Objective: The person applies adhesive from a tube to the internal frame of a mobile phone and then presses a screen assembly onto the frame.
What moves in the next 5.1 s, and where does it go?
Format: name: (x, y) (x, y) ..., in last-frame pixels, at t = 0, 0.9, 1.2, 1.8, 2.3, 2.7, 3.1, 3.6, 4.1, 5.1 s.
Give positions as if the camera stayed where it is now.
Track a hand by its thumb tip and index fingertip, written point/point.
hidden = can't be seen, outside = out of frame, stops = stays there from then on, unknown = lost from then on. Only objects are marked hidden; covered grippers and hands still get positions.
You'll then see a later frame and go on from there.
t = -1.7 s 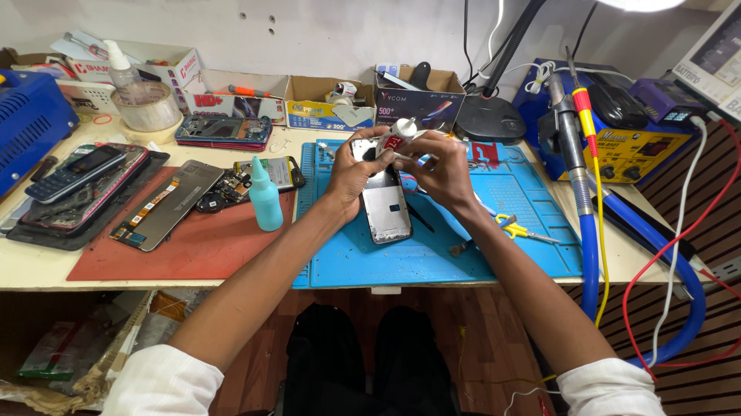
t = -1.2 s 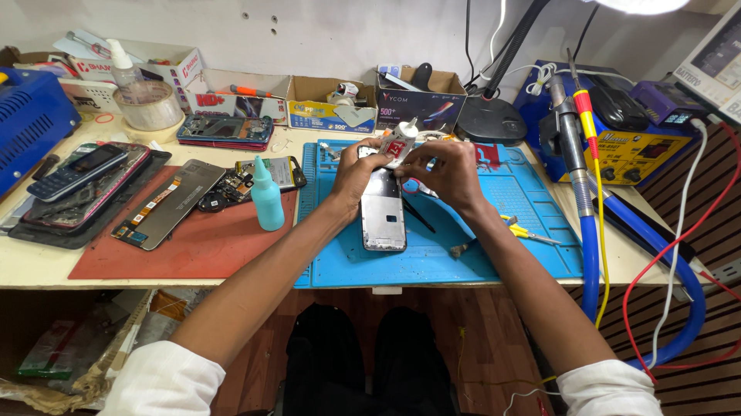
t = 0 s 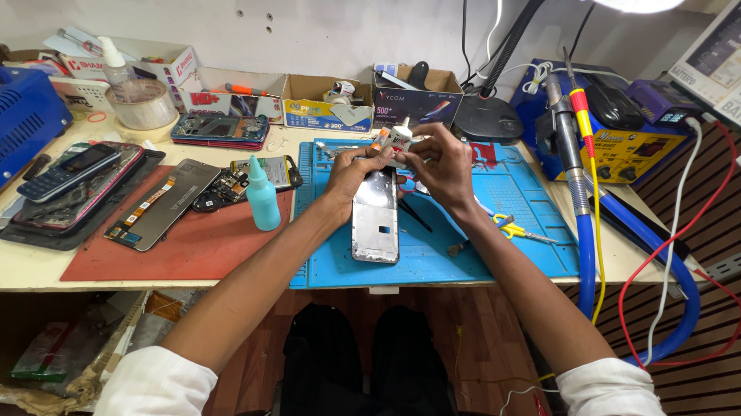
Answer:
white and red adhesive tube: (399, 140) (399, 145) (394, 139) (403, 140) (430, 123) (421, 135) (418, 139) (431, 128) (436, 125) (403, 144)
left hand: (390, 152)/(393, 156) (396, 155)/(402, 163) (393, 147)/(398, 153) (396, 150)/(403, 156) (346, 120)/(402, 137) (349, 122)/(400, 139) (352, 119)/(396, 136) (328, 116)/(395, 130) (329, 117)/(397, 132) (392, 138)/(393, 131)
right hand: (397, 154)/(410, 133) (403, 164)/(401, 156) (398, 153)/(404, 143) (401, 152)/(399, 127) (426, 127)/(423, 119) (417, 139)/(418, 135) (412, 143)/(415, 141) (425, 130)/(429, 131) (429, 129)/(432, 123) (395, 158)/(403, 136)

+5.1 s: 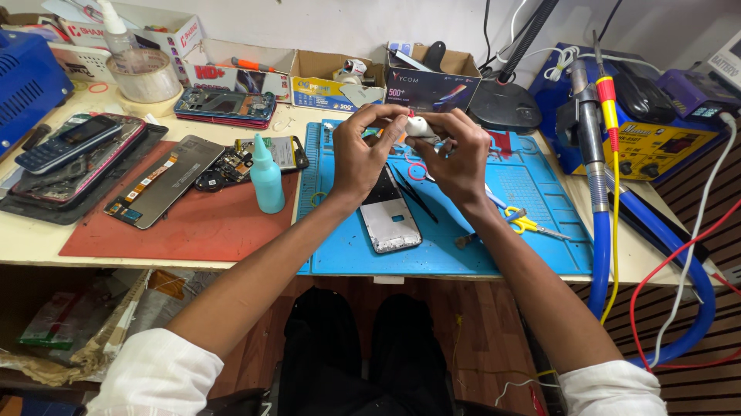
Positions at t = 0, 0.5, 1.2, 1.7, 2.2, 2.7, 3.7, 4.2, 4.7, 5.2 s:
left hand: (406, 120)/(407, 113) (400, 122)/(404, 118) (389, 136)/(379, 135) (391, 138)/(381, 138) (399, 129)/(394, 131) (401, 127)/(394, 127) (400, 127)/(395, 127) (398, 127)/(395, 128) (398, 126)/(395, 128) (376, 119)/(381, 126)
right hand: (408, 142)/(418, 118) (414, 138)/(424, 111) (414, 147)/(412, 127) (413, 147)/(413, 128) (425, 136)/(421, 115) stops

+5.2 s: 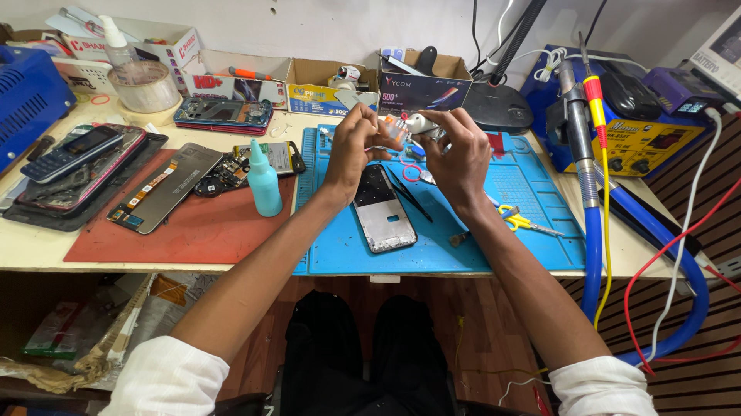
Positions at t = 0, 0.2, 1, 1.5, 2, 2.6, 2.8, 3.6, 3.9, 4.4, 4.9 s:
black and silver phone frame: (380, 205) (380, 205) (380, 205) (380, 205) (383, 210) (397, 211) (397, 209) (398, 190) (389, 171) (396, 176) (402, 179)
left hand: (371, 124)/(375, 130) (358, 120)/(361, 132) (374, 117)/(375, 127) (382, 153)/(354, 145) (387, 174)/(363, 152) (375, 174)/(372, 159) (371, 168)/(375, 159) (389, 154)/(397, 143) (375, 137)/(389, 123) (379, 142)/(392, 111) (394, 156)/(400, 118)
right hand: (419, 138)/(421, 114) (416, 140)/(422, 114) (412, 141)/(423, 114) (413, 132)/(424, 116) (416, 136)/(423, 119) (415, 137)/(422, 118) (415, 138)/(420, 121) (421, 125)/(422, 118) (430, 117)/(423, 115) (420, 129)/(421, 113) (419, 130)/(425, 118)

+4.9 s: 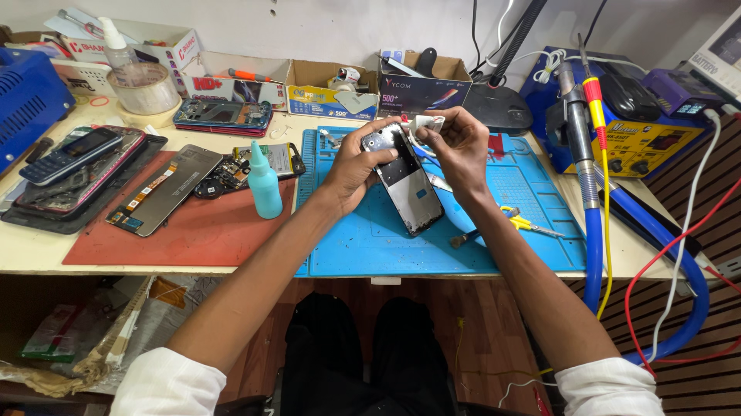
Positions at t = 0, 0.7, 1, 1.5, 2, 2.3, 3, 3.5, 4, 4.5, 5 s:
black and silver phone frame: (402, 179) (405, 181) (406, 181) (404, 181) (404, 181) (404, 181) (404, 170) (415, 164) (415, 135) (419, 139) (421, 139)
white and red adhesive tube: (426, 124) (425, 123) (425, 122) (425, 122) (426, 123) (425, 123) (432, 121) (431, 115) (415, 125) (405, 136) (403, 137)
left hand: (394, 155)/(400, 118) (400, 159)/(405, 121) (399, 157)/(404, 120) (399, 158)/(403, 121) (399, 158)/(403, 121) (398, 157)/(403, 120) (392, 154)/(389, 118) (392, 169)/(389, 136) (401, 156)/(402, 117) (405, 163)/(407, 114) (406, 163)/(407, 114)
right hand: (419, 130)/(425, 118) (419, 132)/(425, 118) (421, 131)/(425, 117) (423, 130)/(426, 116) (424, 129)/(427, 116) (424, 131)/(427, 116) (426, 125)/(433, 113) (424, 124)/(430, 109) (413, 135)/(415, 113) (403, 143)/(407, 121) (398, 146)/(404, 124)

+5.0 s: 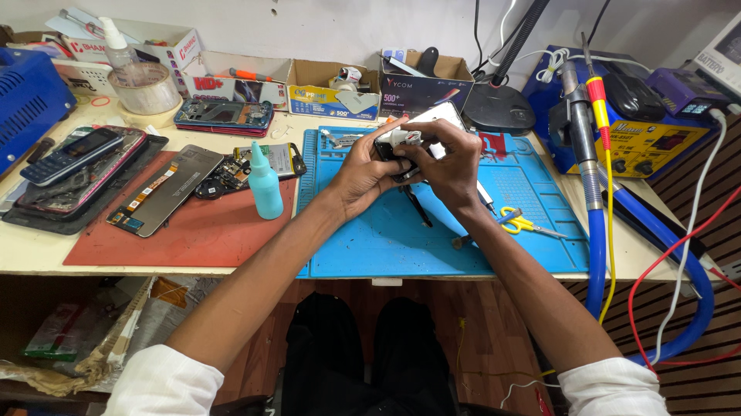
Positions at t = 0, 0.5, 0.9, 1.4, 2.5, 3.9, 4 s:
white and red adhesive tube: (404, 139) (404, 137) (405, 137) (404, 135) (410, 133) (420, 128) (421, 128)
right hand: (399, 148)/(405, 125) (402, 145)/(407, 123) (402, 144)/(406, 122) (402, 144)/(408, 122) (407, 140)/(413, 120) (415, 133)/(424, 117) (415, 134)/(424, 118)

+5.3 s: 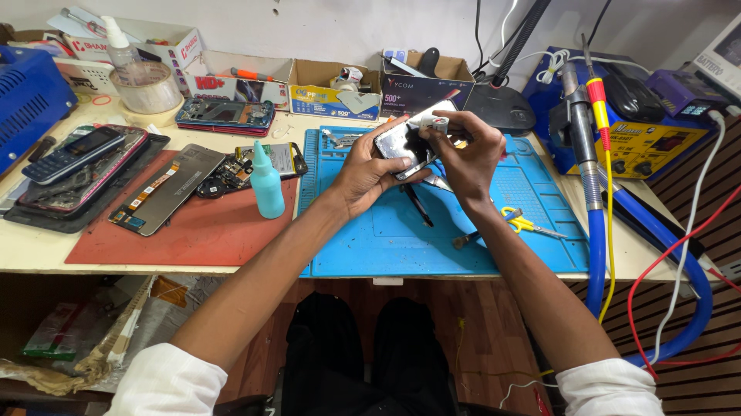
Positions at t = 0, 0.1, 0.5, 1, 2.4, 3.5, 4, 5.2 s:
black and silver phone frame: (423, 139) (423, 139) (423, 139) (423, 140) (424, 141) (428, 141) (411, 169) (406, 172)
white and red adhesive tube: (432, 122) (432, 123) (439, 121) (443, 121) (452, 115) (485, 104) (451, 112) (433, 127)
left hand: (411, 164)/(411, 117) (411, 164)/(411, 117) (412, 164)/(411, 118) (412, 165)/(410, 119) (412, 168)/(413, 123) (409, 166)/(415, 120) (353, 103)/(427, 123) (354, 106)/(418, 114)
right hand: (425, 130)/(435, 114) (425, 130)/(435, 114) (434, 126)/(444, 110) (438, 126)/(446, 108) (450, 120)/(458, 105) (477, 105)/(489, 94) (447, 118)/(449, 105) (426, 136)/(434, 116)

